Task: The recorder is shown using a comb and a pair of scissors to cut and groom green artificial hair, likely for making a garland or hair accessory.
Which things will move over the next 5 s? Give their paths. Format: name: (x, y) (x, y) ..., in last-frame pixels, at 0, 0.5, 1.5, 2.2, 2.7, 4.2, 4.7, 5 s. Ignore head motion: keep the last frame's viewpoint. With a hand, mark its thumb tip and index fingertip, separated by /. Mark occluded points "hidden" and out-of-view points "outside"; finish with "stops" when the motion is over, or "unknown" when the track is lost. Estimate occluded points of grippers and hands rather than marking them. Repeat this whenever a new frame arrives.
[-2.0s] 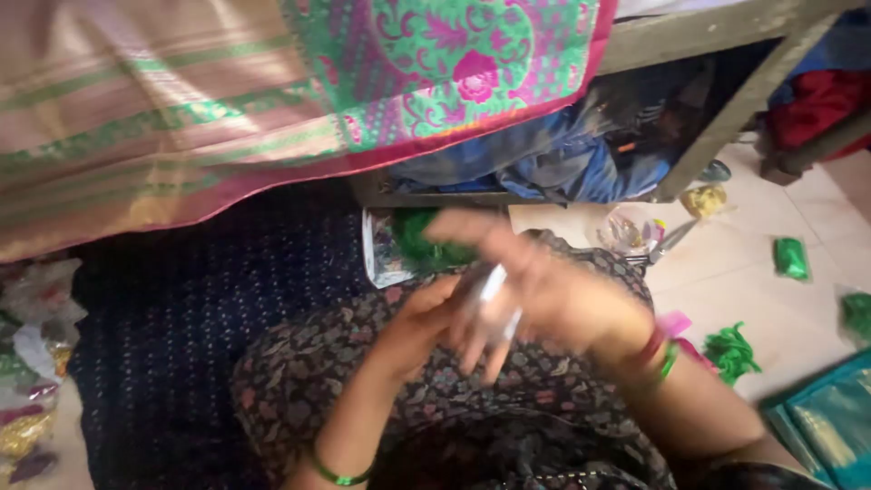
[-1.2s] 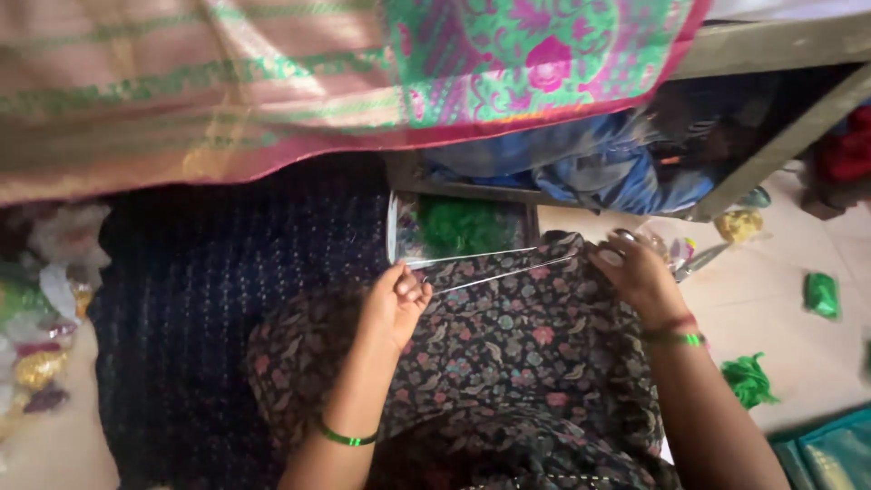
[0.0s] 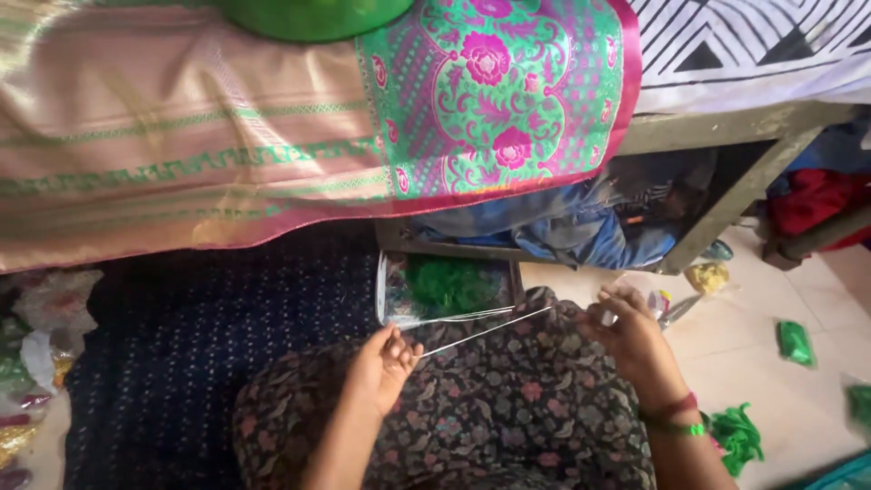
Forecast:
spool of silver thread: (611, 313) (556, 250) (595, 274) (595, 268) (534, 335) (637, 294) (656, 326) (600, 279)
looped bundle of silver thread: (470, 327) (496, 338) (478, 318) (508, 344) (481, 302) (483, 311) (502, 313) (512, 315)
left hand: (391, 327)/(393, 340) (446, 326)/(451, 328) (400, 314)/(401, 331) (452, 333)/(450, 346) (450, 282)/(454, 295) (401, 301)/(405, 318) (568, 354)/(570, 365) (435, 311)/(442, 332)
right hand: (605, 298)/(606, 289) (565, 242)/(545, 224) (601, 255)/(599, 253) (603, 256)/(576, 233) (524, 345)/(504, 323) (651, 277)/(633, 280) (680, 343)/(616, 315) (596, 269)/(589, 266)

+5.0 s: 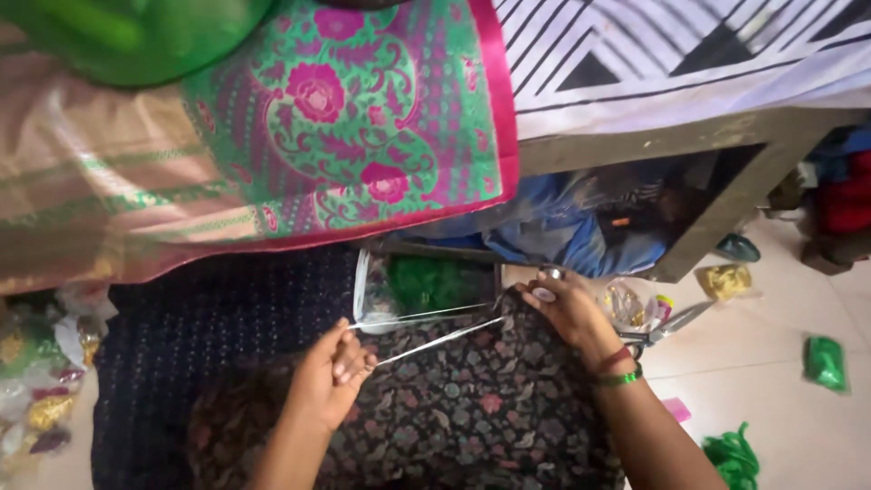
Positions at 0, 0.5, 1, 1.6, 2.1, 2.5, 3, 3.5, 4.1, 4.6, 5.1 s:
spool of silver thread: (547, 284) (549, 242) (509, 347) (545, 287) (323, 446) (548, 273) outside (568, 319) (540, 259) (371, 468) (571, 313)
looped bundle of silver thread: (429, 329) (418, 318) (413, 326) (407, 328) (409, 327) (411, 326) (417, 330) (423, 334) (418, 331) (432, 352) (444, 371)
left hand: (345, 325)/(346, 349) (328, 313)/(327, 329) (348, 316)/(349, 334) (326, 323)/(327, 336) (364, 323)/(372, 335) (330, 322)/(333, 334) (400, 359)/(408, 362) (338, 336)/(339, 348) (340, 327)/(337, 347) (385, 327)/(398, 335) (371, 398)/(368, 419)
right hand: (542, 274)/(539, 269) (537, 246)/(550, 227) (495, 359)/(499, 314) (543, 268)/(543, 268) outside/(296, 407) (548, 255)/(548, 254) outside/(297, 486) (567, 298)/(560, 295) (536, 252)/(531, 252) outside/(348, 405) (564, 310)/(550, 297)

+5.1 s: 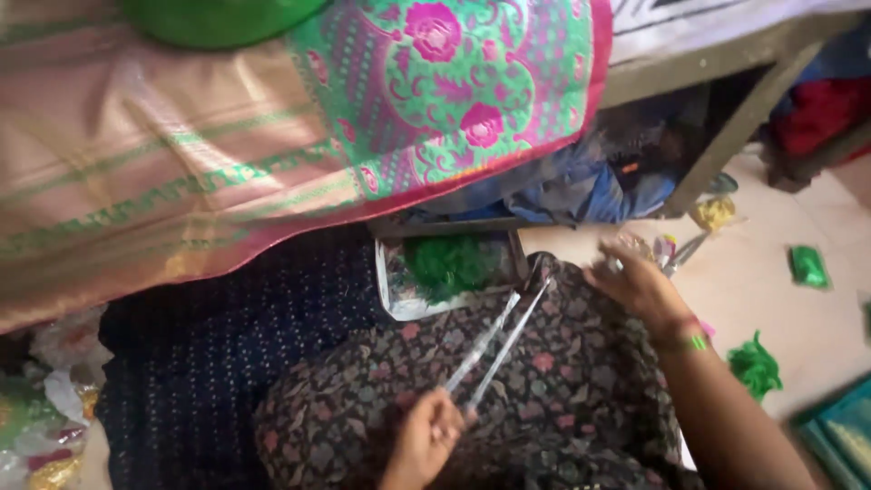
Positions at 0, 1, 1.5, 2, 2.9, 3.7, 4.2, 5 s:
spool of silver thread: (611, 263) (602, 265) (705, 189) (713, 249) (582, 208) (583, 226) (507, 361) (551, 334)
looped bundle of silver thread: (495, 343) (471, 315) (462, 294) (460, 293) (476, 305) (498, 304) (501, 284) (471, 299)
left hand: (428, 383)/(431, 402) (387, 337)/(395, 350) (375, 300)/(380, 308) (376, 308)/(379, 315) (401, 315)/(399, 331) (426, 324)/(434, 343) (446, 309)/(456, 328) (402, 310)/(405, 335)
right hand: (603, 262)/(589, 251) (598, 241)/(593, 241) (688, 180)/(699, 167) (726, 234)/(719, 236) (581, 203)/(568, 199) (586, 220)/(566, 219) (514, 365)/(496, 333) (553, 315)/(547, 315)

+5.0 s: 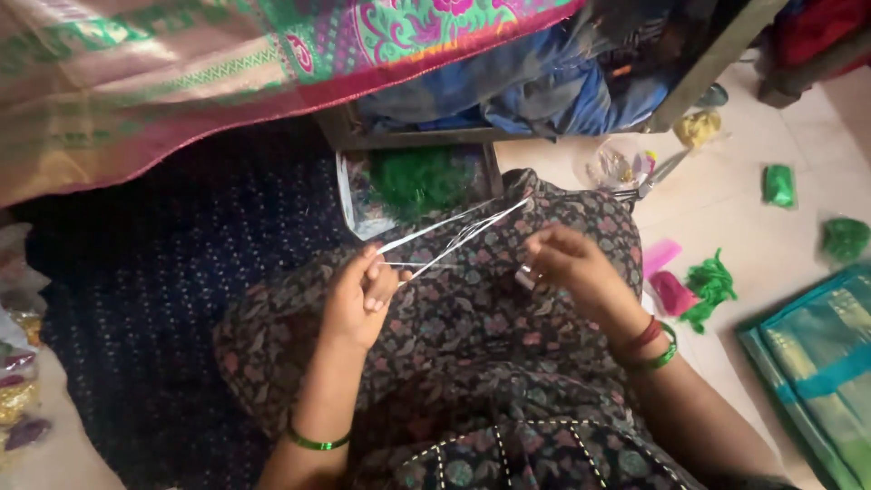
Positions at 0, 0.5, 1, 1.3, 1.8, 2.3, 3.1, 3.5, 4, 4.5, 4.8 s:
spool of silver thread: (529, 274) (510, 302) (585, 188) (557, 174) (582, 167) (587, 189) (568, 249) (648, 249) (471, 363) (648, 186) (452, 328)
looped bundle of silver thread: (444, 237) (441, 231) (438, 233) (443, 238) (443, 237) (435, 235) (435, 236) (436, 241) (441, 244) (445, 246) (453, 253)
left hand: (368, 250)/(371, 277) (362, 244)/(363, 272) (346, 245)/(349, 271) (351, 251)/(353, 276) (350, 256)/(352, 279) (355, 255)/(356, 276) (348, 254)/(350, 278) (353, 256)/(351, 283) (454, 278)/(463, 298) (355, 274)/(361, 287) (417, 243)/(424, 256)
right hand: (533, 253)/(527, 253) (526, 338)/(500, 301) (606, 187)/(598, 168) (559, 171)/(556, 152) (569, 172)/(567, 165) (579, 205)/(576, 196) (554, 265)/(570, 221) (620, 259)/(647, 215) (460, 381)/(477, 311) (614, 178)/(642, 168) (468, 314)/(466, 283)

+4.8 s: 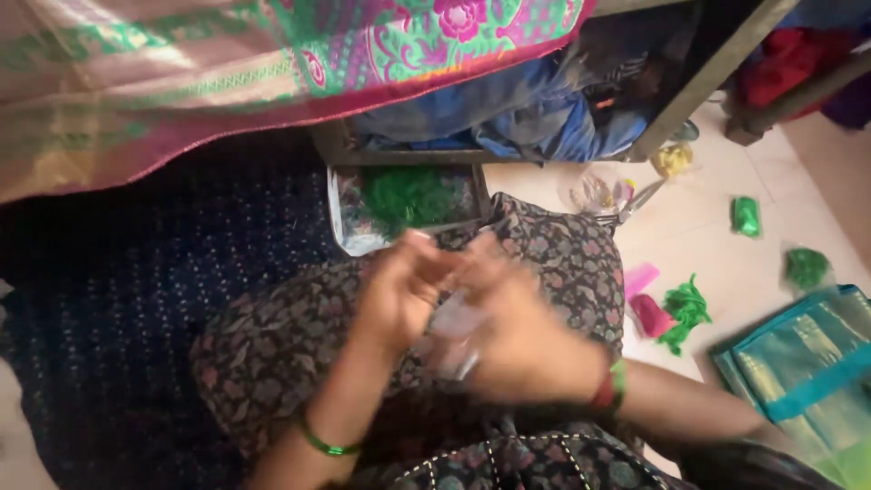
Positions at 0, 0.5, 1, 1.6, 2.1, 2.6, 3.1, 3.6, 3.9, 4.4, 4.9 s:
spool of silver thread: (456, 338) (579, 200) (434, 359) (634, 220) (551, 143) (540, 256) (582, 192) (473, 287) (573, 180) (450, 346) (634, 215)
looped bundle of silver thread: (448, 268) (460, 280) (453, 272) (444, 261) (456, 261) (449, 246) (450, 257) stops
left hand: (421, 254)/(427, 267) (390, 329)/(396, 342) (408, 271)/(418, 282) (364, 295)/(373, 310) (382, 288)/(393, 310) (381, 262)/(394, 275) (360, 291)/(366, 300) (421, 270)/(434, 285) (362, 285)/(363, 308) (419, 252)/(426, 268) (362, 291)/(368, 305)
right hand: (470, 325)/(472, 293) (555, 193)/(566, 194) (442, 352)/(441, 329) (595, 218)/(617, 214) (524, 163)/(539, 151) (500, 278)/(518, 256) (559, 184)/(585, 174) (451, 289)/(483, 225) (554, 168)/(574, 163) (461, 343)/(458, 306) (610, 205)/(617, 205)

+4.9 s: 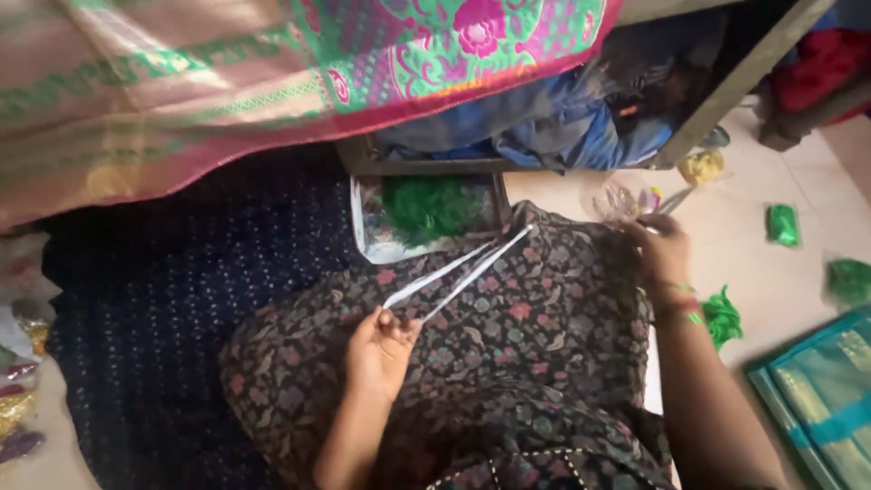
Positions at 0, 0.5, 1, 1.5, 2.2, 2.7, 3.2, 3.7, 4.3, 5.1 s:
spool of silver thread: (651, 229) (472, 358) (660, 230) (501, 237) (592, 288) (608, 219) (476, 316) (679, 232) (577, 163) (616, 119)
looped bundle of silver thread: (457, 274) (456, 272) (455, 271) (490, 288) (479, 260) (462, 279) (459, 277) (457, 275) (459, 270) (465, 249)
left hand: (375, 309)/(381, 323) (485, 299)/(491, 304) (377, 307)/(383, 322) (447, 269)/(461, 278) (409, 253)/(423, 268) (377, 296)/(385, 312) (464, 239)/(482, 242) (376, 297)/(382, 301) (396, 273)/(406, 287) (394, 256)/(402, 276)
right hand: (625, 220)/(633, 218) (472, 369)/(460, 363) (639, 227)/(646, 220) (476, 253)/(493, 219) (573, 301)/(585, 276) (588, 211)/(596, 213) (457, 332)/(463, 295) (664, 225)/(666, 223) (554, 170)/(565, 166) (577, 137)/(594, 122)

